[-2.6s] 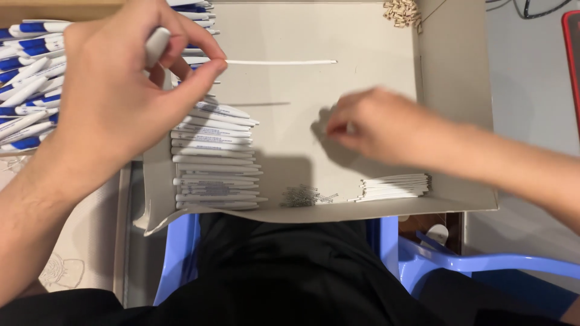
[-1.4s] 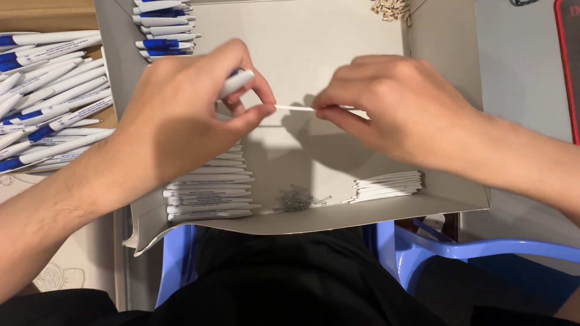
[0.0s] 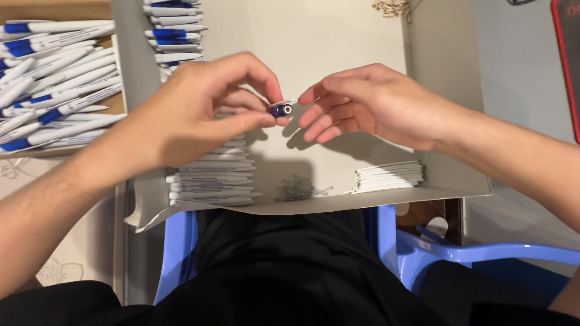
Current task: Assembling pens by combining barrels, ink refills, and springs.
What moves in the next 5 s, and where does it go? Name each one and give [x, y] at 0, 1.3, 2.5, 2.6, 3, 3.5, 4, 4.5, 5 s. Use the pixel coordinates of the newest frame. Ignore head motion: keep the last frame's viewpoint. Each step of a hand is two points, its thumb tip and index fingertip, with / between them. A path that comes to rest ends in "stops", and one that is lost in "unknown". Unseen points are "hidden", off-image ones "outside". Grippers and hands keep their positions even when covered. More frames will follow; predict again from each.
blue pen top with white clip: [281, 110] [248, 75] hidden hidden hidden hidden hidden hidden hidden
white printed pen barrel: [91, 98] [91, 98] [91, 98] [91, 98] [95, 93] [181, 98] [327, 105] stops
blue pen top with white clip: hidden hidden [47, 116] [47, 116] hidden hidden hidden [258, 104] [264, 109]
left hand: [269, 117]/[276, 103] [238, 84]/[242, 71] unknown
right hand: [322, 79]/[298, 108] [320, 90]/[301, 83] outside/[421, 3] outside/[422, 3] [394, 38]/[392, 42] [423, 30]/[418, 47] [337, 114]/[328, 115] [341, 104]/[332, 111] [346, 103]/[346, 109]

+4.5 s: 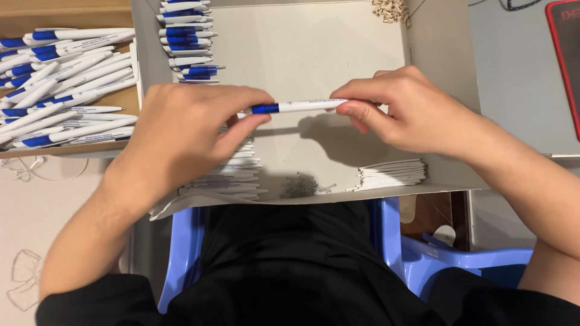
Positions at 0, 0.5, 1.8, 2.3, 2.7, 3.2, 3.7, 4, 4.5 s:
white printed pen barrel: [322, 105] [324, 107] [330, 103] [330, 105] [331, 105] [334, 108] [336, 111] [332, 114] [333, 117]
blue pen top with white clip: [263, 109] [269, 113] [269, 107] [270, 108] [272, 108] [274, 111] [276, 113] stops
left hand: [264, 117]/[268, 106] [273, 125]/[279, 127] [272, 118]/[276, 107] [273, 118]/[277, 109] [274, 119]/[276, 109] [276, 121]/[280, 111] [277, 123]/[282, 112] [278, 125]/[285, 114] [279, 125]/[286, 117]
right hand: [341, 107]/[332, 114] [346, 106]/[346, 112] [343, 106]/[339, 100] [342, 108]/[337, 104] [340, 112]/[335, 101] [339, 116]/[336, 97] [339, 120]/[336, 104] [341, 115]/[336, 119] [340, 119]/[336, 122]

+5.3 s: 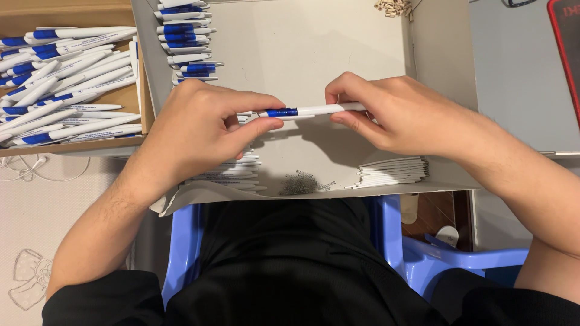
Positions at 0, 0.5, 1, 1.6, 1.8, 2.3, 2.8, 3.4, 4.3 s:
white printed pen barrel: [335, 109] [337, 108] [339, 102] [345, 77] [360, 63] [370, 89] [348, 107] [348, 107] [359, 81]
blue pen top with white clip: [279, 112] [283, 114] [283, 104] [258, 78] [239, 66] [263, 71] [297, 90] [300, 86] [255, 44]
left hand: [278, 121]/[282, 113] [274, 107]/[266, 130] [270, 105]/[270, 119] [252, 90]/[251, 75] [229, 74]/[233, 64] [247, 75]/[259, 60] [257, 86]/[311, 77] [298, 91]/[308, 64] [237, 43]/[256, 27]
right hand: [339, 119]/[336, 106] [339, 117]/[337, 107] [343, 112]/[340, 99] [350, 82]/[341, 76] [352, 74]/[347, 73] [353, 50]/[335, 108] [329, 61]/[290, 126] [326, 62]/[291, 125] [336, 56]/[354, 92]

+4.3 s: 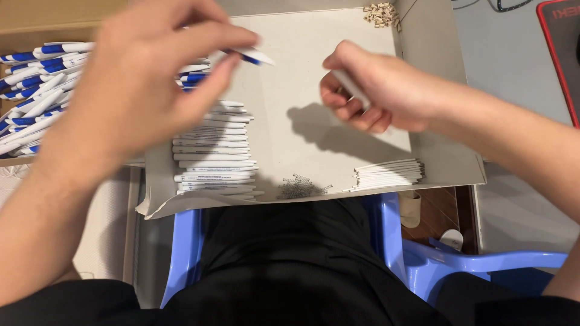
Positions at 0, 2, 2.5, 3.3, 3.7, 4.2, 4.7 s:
white printed pen barrel: [352, 89] [368, 12] [341, 46] [347, 57] [315, 139] [303, 170] [343, 102]
blue pen top with white clip: [250, 57] hidden [183, 8] stops
thin white ink refill: hidden [317, 25] [304, 52] [282, 73] [265, 72] [296, 89] [329, 115]
left hand: [234, 56]/[251, 41] [241, 28]/[235, 10] [276, 63]/[273, 65] [253, 78]/[230, 102] [245, 81]/[242, 81] [273, 95]/[259, 96] [323, 112]/[327, 130]
right hand: [329, 65]/[347, 99] [349, 25]/[362, 34] [325, 57]/[320, 46] [336, 69]/[333, 66] [312, 147]/[302, 147] [307, 173]/[311, 173] [338, 107]/[333, 109]

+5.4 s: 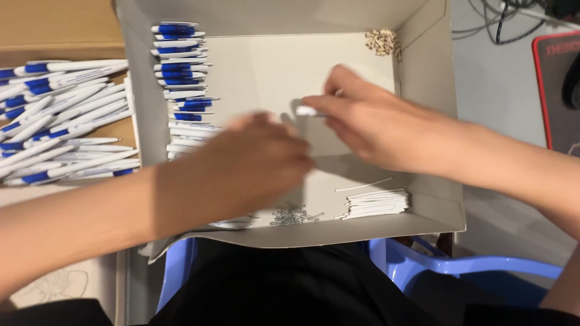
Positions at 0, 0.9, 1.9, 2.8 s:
white printed pen barrel: [313, 111] [185, 136] hidden hidden
white and blue pen: hidden [69, 131] [234, 107] [312, 115]
left hand: [285, 174]/[293, 176] [68, 136]/[57, 130] [244, 103]/[233, 137] [268, 114]/[260, 121]
right hand: [332, 123]/[300, 108] [192, 140]/[203, 147] [295, 106]/[283, 92] [342, 134]/[330, 128]

